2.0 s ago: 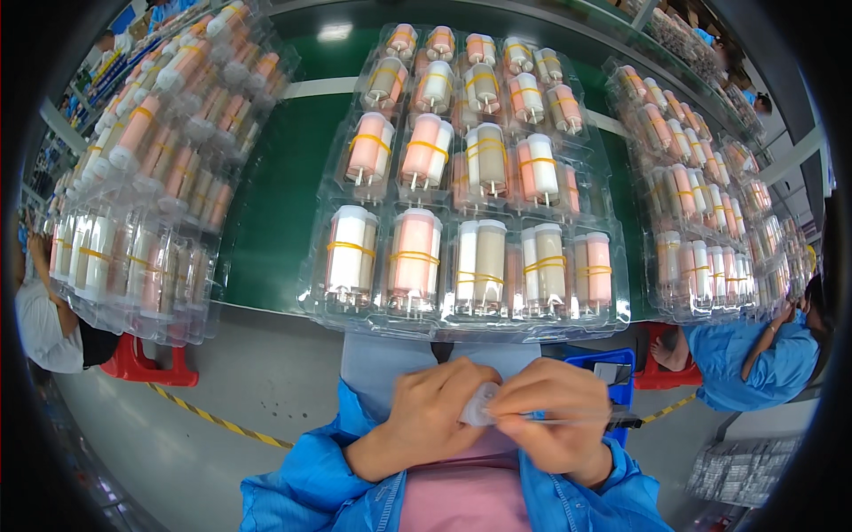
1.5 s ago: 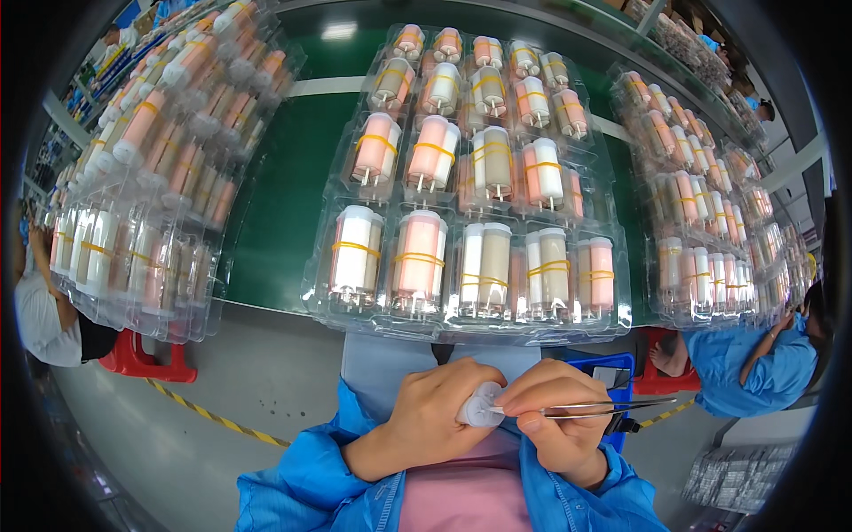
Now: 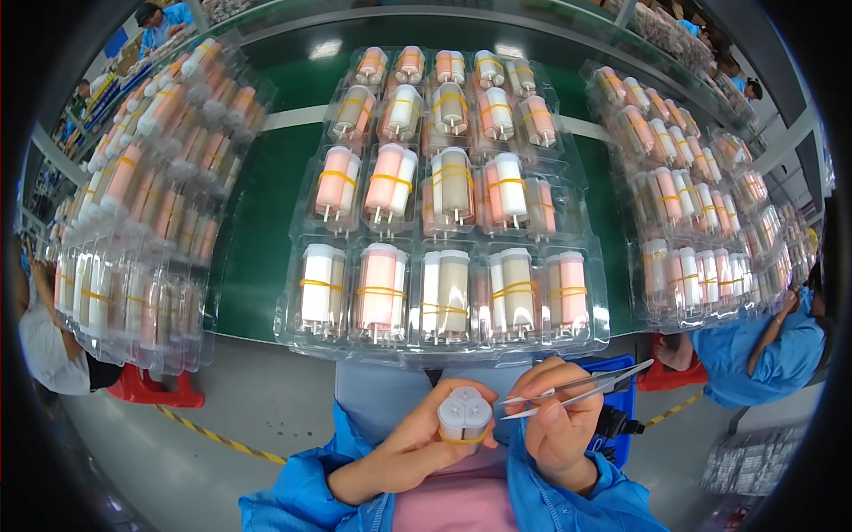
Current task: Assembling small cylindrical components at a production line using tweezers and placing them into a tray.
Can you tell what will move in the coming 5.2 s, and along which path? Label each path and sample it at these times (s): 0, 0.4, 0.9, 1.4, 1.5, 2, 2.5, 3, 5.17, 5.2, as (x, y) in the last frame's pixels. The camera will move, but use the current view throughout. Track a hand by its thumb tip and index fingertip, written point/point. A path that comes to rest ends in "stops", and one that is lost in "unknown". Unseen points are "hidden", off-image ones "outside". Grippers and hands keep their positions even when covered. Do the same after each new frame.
metal tweezers: (575, 391) (577, 388) (579, 390) (581, 391) (582, 391) (578, 410) (574, 407) (568, 442) (647, 376) (646, 372)
rubber-banded bundle of cylinders: (465, 416) (476, 411) (472, 420) (472, 426) (472, 426) (463, 419) (467, 426) (455, 429) (519, 227) (536, 194)
left hand: (470, 448)/(490, 391) (496, 448)/(482, 381) (501, 453)/(473, 392) (501, 446)/(474, 398) (499, 444)/(473, 398) (497, 436)/(466, 392) (498, 446)/(469, 393) (486, 428)/(470, 408) (533, 296)/(503, 212) (551, 254)/(518, 183)
right hand: (546, 404)/(528, 389) (558, 401)/(535, 383) (554, 405)/(531, 386) (553, 406)/(534, 386) (552, 406)/(534, 386) (543, 421)/(530, 400) (538, 414)/(526, 397) (504, 446)/(506, 427) (630, 358)/(632, 336) (627, 357)/(628, 338)

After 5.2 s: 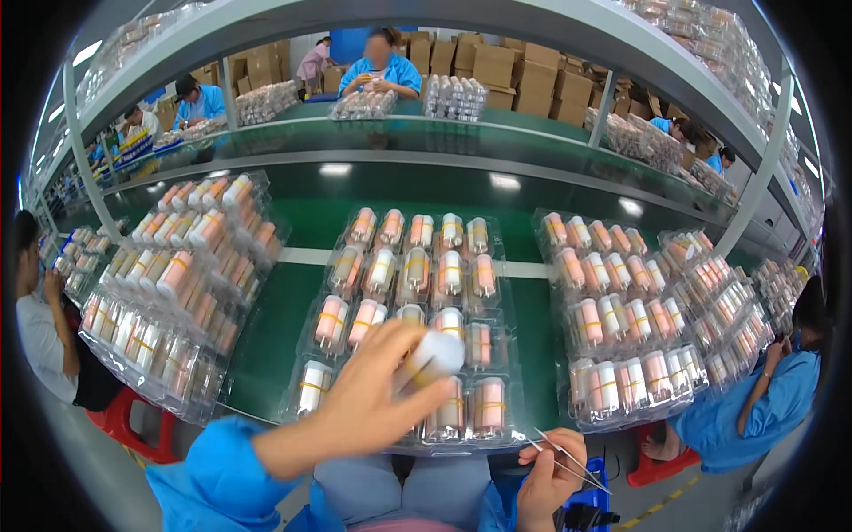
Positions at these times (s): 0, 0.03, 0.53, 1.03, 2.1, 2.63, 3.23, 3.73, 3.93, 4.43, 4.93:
metal tweezers: (570, 463) (571, 461) (572, 458) (573, 452) (456, 501) (454, 502) (452, 499) (451, 499) (451, 499) (450, 497) (448, 505)
rubber-banded bundle of cylinders: (429, 362) (443, 342) (488, 337) (480, 334) stops
rubber-banded bundle of cylinders: (346, 269) (346, 269) (346, 269) hidden (399, 507) stops
left hand: (446, 403)/(431, 351) (462, 377)/(445, 331) (484, 308)/(464, 289) (366, 268)/(364, 243) (417, 508)/(405, 495) (418, 501)/(405, 492) stops
right hand: (549, 450)/(555, 434) (550, 450)/(553, 436) (549, 453)/(553, 437) (552, 447)/(553, 432) (413, 506)/(414, 492) (401, 502)/(404, 491) (406, 504)/(409, 492) (406, 502)/(406, 491) (406, 502)/(407, 490) (406, 500)/(408, 491) (394, 503)/(399, 494)

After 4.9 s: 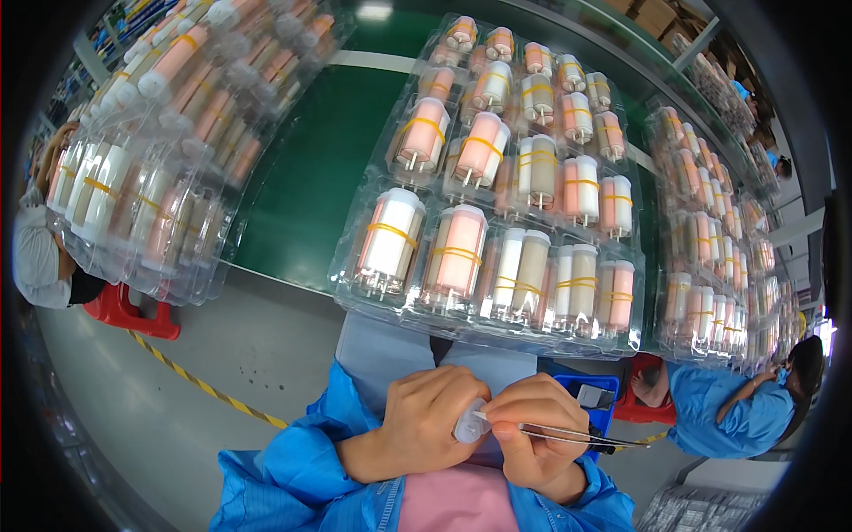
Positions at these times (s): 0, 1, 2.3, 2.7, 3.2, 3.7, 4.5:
right hand: (482, 423)/(494, 411) (502, 422)/(508, 409) (486, 436)/(497, 421) (485, 434)/(496, 420) (485, 434)/(496, 421) (485, 432)/(496, 423) (476, 431)/(486, 421)

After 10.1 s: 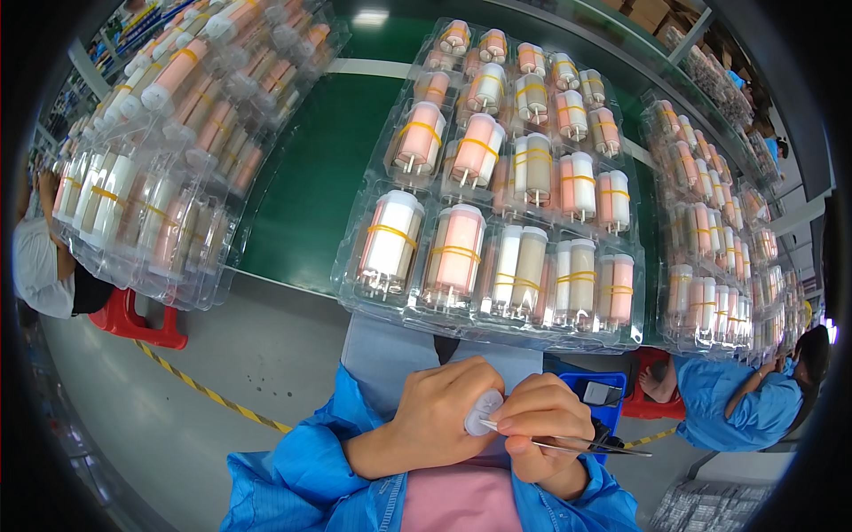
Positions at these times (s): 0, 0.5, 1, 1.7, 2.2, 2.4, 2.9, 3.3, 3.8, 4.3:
metal tweezers: (566, 443) (565, 440) (565, 426) (568, 419) (568, 418) (568, 418) (570, 420) (571, 419) (568, 433) (575, 416)
right hand: (492, 437)/(502, 423) (491, 437)/(501, 423) (502, 427)/(508, 416) (504, 419)/(514, 405) (503, 416)/(514, 402) (502, 416)/(513, 403) (501, 419)/(513, 408) (504, 418)/(513, 410) (488, 424)/(500, 415) (519, 419)/(524, 405)

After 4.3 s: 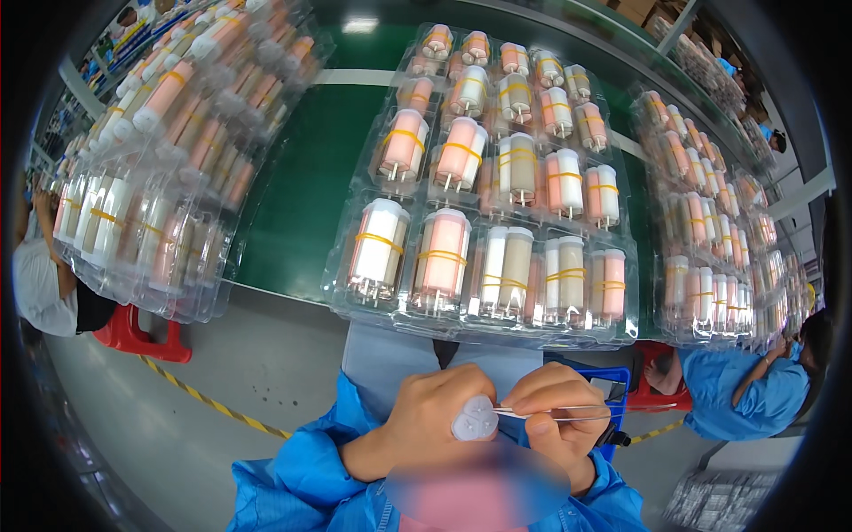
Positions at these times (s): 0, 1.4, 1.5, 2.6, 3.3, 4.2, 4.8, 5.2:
metal tweezers: (570, 414) (565, 425) (565, 425) (566, 423) (595, 516) (661, 450) (668, 388) (667, 385)
rubber-banded bundle of cylinders: (474, 419) (473, 411) (472, 411) (472, 414) (482, 473) (515, 430) (524, 382) (526, 383)
left hand: (494, 417)/(487, 404) (493, 409)/(488, 392) (493, 409)/(488, 392) (494, 417)/(487, 400) (507, 482)/(503, 468) (543, 441)/(541, 416) (551, 395)/(547, 364) (551, 394)/(549, 363)
right hand: (513, 419)/(518, 405) (492, 431)/(499, 415) (492, 431)/(498, 415) (491, 431)/(498, 420) (508, 526)/(518, 518) (564, 474)/(576, 460) (576, 405)/(589, 393) (579, 405)/(588, 389)

